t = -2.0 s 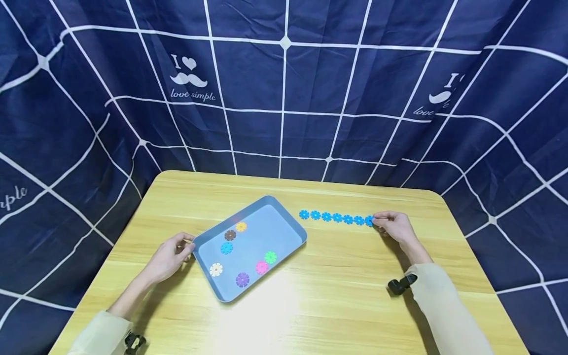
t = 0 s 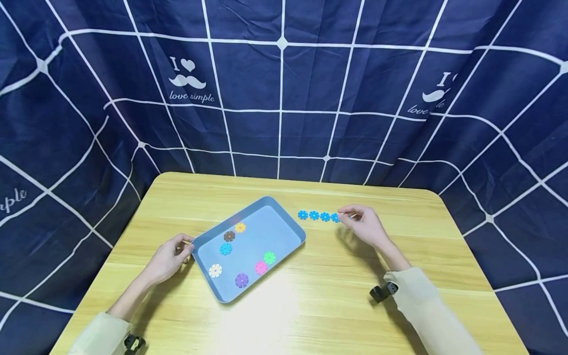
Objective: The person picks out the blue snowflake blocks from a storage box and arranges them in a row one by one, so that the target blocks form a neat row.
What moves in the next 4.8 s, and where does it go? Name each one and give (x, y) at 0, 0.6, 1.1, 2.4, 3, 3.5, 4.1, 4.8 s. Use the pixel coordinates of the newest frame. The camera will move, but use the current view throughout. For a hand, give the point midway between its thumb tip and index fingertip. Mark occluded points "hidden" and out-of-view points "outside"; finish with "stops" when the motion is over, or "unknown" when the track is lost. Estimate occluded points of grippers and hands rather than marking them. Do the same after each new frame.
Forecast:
blue snowflake block: (225, 249) (225, 249) (225, 249) (225, 249) (226, 250) (227, 251) (228, 252) (240, 246)
right hand: (349, 215) (316, 224) (281, 236) (236, 250) (230, 251) (232, 253) (237, 249) (249, 246)

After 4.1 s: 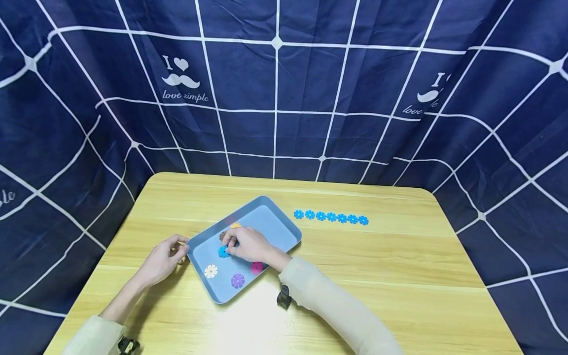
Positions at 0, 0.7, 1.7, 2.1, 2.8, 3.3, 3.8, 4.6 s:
blue snowflake block: (224, 252) (235, 247) (289, 225) (312, 219) (352, 211) (369, 212) (374, 217) hidden
right hand: (232, 250) (245, 246) (300, 226) (324, 219) (365, 212) (383, 213) (388, 215) unknown

